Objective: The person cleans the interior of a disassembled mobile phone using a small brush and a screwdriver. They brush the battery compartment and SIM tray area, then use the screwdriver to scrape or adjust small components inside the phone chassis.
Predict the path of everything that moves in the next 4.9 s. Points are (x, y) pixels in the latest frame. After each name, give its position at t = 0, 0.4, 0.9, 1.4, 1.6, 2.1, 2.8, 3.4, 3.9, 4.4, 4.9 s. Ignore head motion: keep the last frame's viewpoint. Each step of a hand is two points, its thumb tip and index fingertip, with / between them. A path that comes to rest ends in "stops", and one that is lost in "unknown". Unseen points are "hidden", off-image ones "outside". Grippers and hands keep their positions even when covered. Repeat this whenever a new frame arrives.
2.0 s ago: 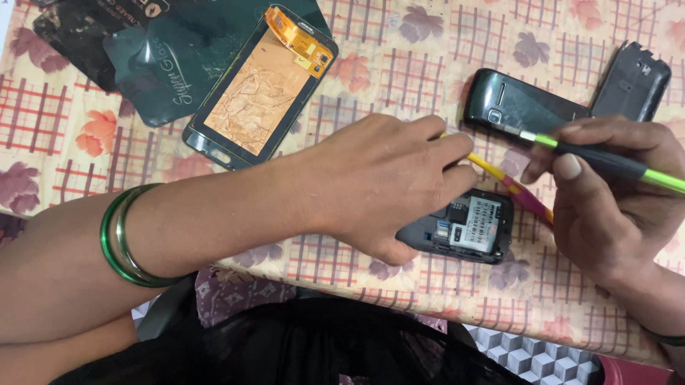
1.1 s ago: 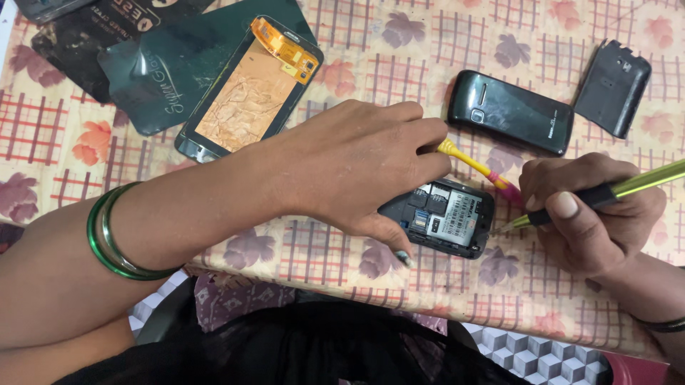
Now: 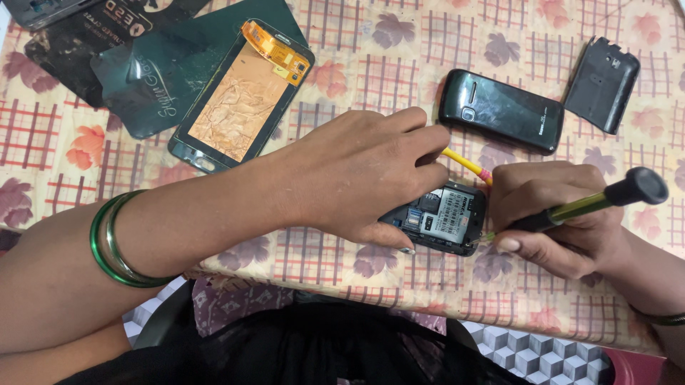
green and black screwdriver: (567, 212) (550, 194) (542, 212) (530, 232) (521, 202) (517, 205) (498, 204) (575, 224) (568, 221) (531, 181) (533, 215)
opened phone with exposed battery compartment: (417, 214) (416, 209) (439, 210) (439, 210) (439, 210) (439, 210) (439, 210) (427, 222) (422, 225) (403, 205) (407, 208)
left hand: (396, 248)/(419, 177) (394, 245)/(419, 172) (515, 291)/(499, 196) (537, 261)/(520, 217) (512, 232)/(504, 194) (512, 239)/(508, 195) (509, 240)/(492, 214) (446, 282)/(434, 166) (407, 262)/(442, 177) (381, 243)/(433, 165) (390, 243)/(440, 171)
right hand: (493, 242)/(504, 227) (511, 225)/(499, 193) (509, 242)/(491, 232) (501, 271)/(498, 231) (526, 234)/(504, 216) (500, 235)/(496, 203) (500, 225)/(494, 204) (523, 256)/(534, 237) (534, 267)/(510, 246) (521, 204)/(488, 200) (527, 232)/(505, 225)

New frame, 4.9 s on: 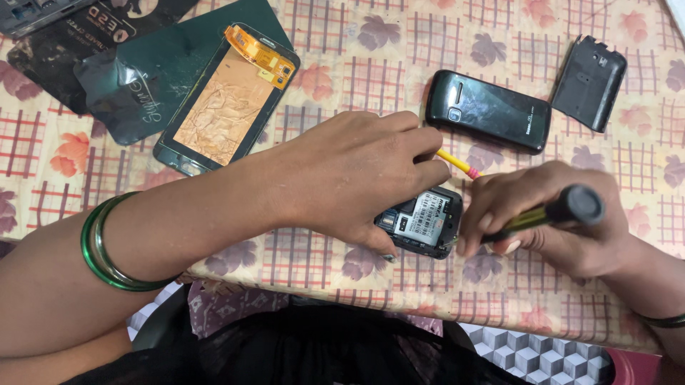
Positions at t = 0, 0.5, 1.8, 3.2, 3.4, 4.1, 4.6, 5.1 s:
green and black screwdriver: (519, 221) (521, 202) (507, 229) (518, 214) (521, 198) (541, 182) (534, 181) (536, 182)
opened phone with exposed battery compartment: (398, 215) (425, 208) (425, 208) (425, 208) (425, 208) (410, 215) (408, 203) (406, 203)
left hand: (382, 249)/(430, 177) (486, 259)/(499, 164) (502, 265)/(505, 226) (503, 255)/(511, 217) (505, 260)/(512, 185) (410, 256)/(438, 174) (409, 242)/(437, 169) (409, 242)/(436, 169)
right hand: (513, 239)/(492, 232) (519, 229)/(484, 221) (507, 250)/(497, 220) (512, 224)/(514, 206) (520, 229)/(508, 205) (524, 221)/(513, 196) (500, 194)/(497, 189) (500, 189)/(500, 190)

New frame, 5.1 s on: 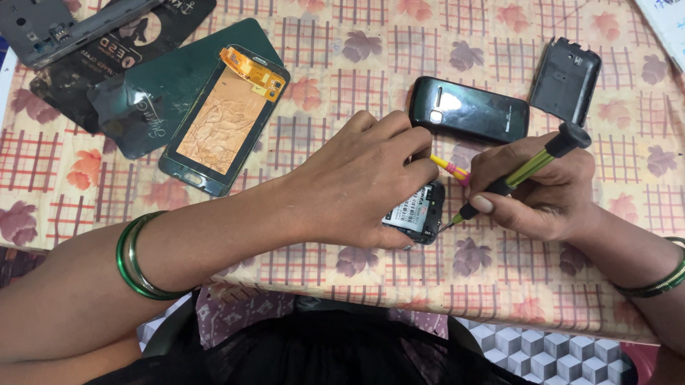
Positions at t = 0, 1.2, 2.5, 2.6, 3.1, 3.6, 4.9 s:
green and black screwdriver: (512, 181) (514, 188) (520, 196) (520, 196) (521, 198) (515, 207) (525, 178)
left hand: (398, 245)/(420, 174) (399, 244)/(417, 175) (405, 248)/(423, 175) (405, 248)/(423, 175) (406, 248)/(423, 176) (404, 249)/(420, 177) (418, 247)/(428, 170)
right hand: (479, 190)/(479, 190) (479, 198)/(481, 198) (479, 210)/(481, 201) (478, 210)/(481, 201) (477, 210)/(483, 204) (471, 224)/(475, 210) (492, 187)/(497, 189)

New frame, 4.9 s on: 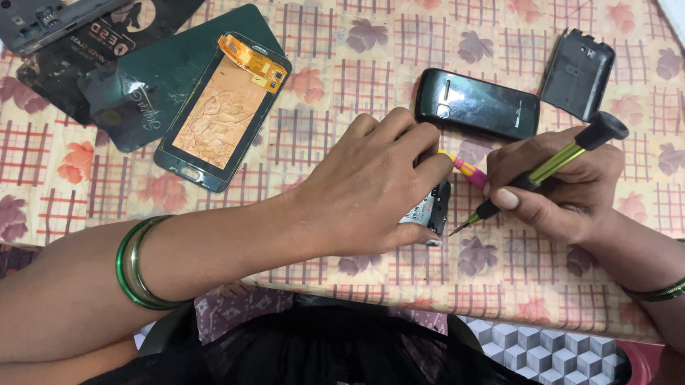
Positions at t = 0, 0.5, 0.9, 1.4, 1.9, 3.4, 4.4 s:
green and black screwdriver: (535, 176) (520, 188) (520, 190) (521, 191) (522, 192) (510, 241) (514, 234)
opened phone with exposed battery compartment: (407, 209) (403, 207) (403, 207) (403, 207) (403, 207) (345, 180) (345, 180)
left hand: (421, 245)/(434, 166) (416, 250)/(434, 166) (417, 251)/(436, 167) (416, 250)/(436, 169) (415, 248)/(435, 167) (484, 260)/(489, 188) (491, 278)/(504, 213)
right hand: (501, 185)/(505, 188) (484, 199)/(489, 195) (482, 201)/(488, 199) (482, 204)/(489, 201) (481, 203)/(488, 200) (469, 252)/(479, 225) (470, 239)/(479, 208)

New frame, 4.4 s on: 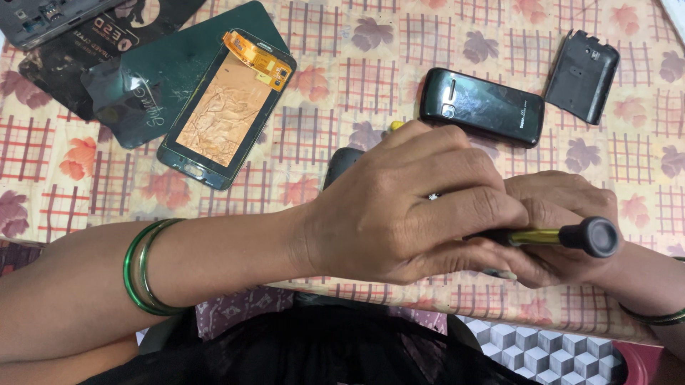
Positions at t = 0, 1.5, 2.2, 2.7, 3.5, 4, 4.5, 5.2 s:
green and black screwdriver: (524, 236) (516, 224) (502, 203) (497, 200) (500, 200) (500, 179) (494, 180) (496, 155)
opened phone with exposed battery compartment: (359, 176) (359, 176) (359, 176) (359, 176) (359, 176) (359, 176) (414, 203) (415, 201)
left hand: (502, 280)/(517, 215) (521, 256)/(514, 209) (508, 224)/(505, 200) (509, 230)/(494, 193) (513, 230)/(497, 192) (505, 209)/(491, 171) (442, 170)/(446, 165) (443, 179)/(446, 172)
right hand: (478, 240)/(488, 209) (471, 241)/(484, 211) (495, 227)/(485, 213) (476, 226)/(474, 213) (478, 227)/(475, 210) (483, 210)/(471, 180) (476, 208)/(469, 193) (488, 179)/(473, 166)

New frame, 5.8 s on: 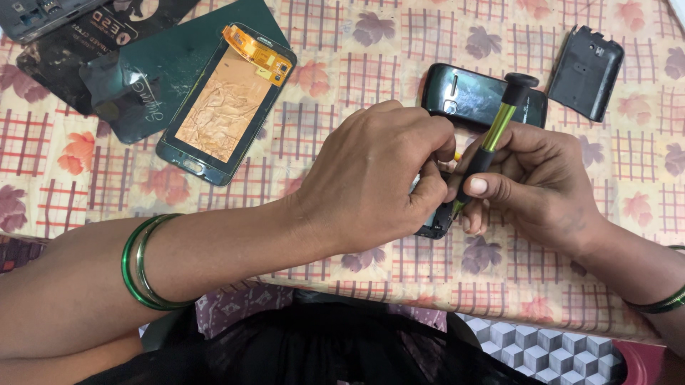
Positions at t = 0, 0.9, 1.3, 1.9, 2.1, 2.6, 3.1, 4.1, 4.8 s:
green and black screwdriver: (486, 152) (483, 152) (483, 151) (481, 152) (480, 153) (488, 168) (495, 175) (488, 180) (491, 197)
left hand: (430, 175)/(432, 166) (430, 176)/(434, 168) (430, 174)/(433, 167) (441, 168)/(435, 167) (473, 178)/(452, 159) (489, 191)/(471, 156) (495, 206)/(475, 167) (496, 209)/(487, 160) (495, 220)/(475, 199)
right hand: (476, 179)/(464, 163) (471, 179)/(462, 167) (471, 179)/(462, 167) (466, 182)/(462, 170) (468, 182)/(463, 167) (472, 199)/(469, 174) (475, 206)/(468, 183) (492, 210)/(472, 210) (494, 209)/(484, 206)

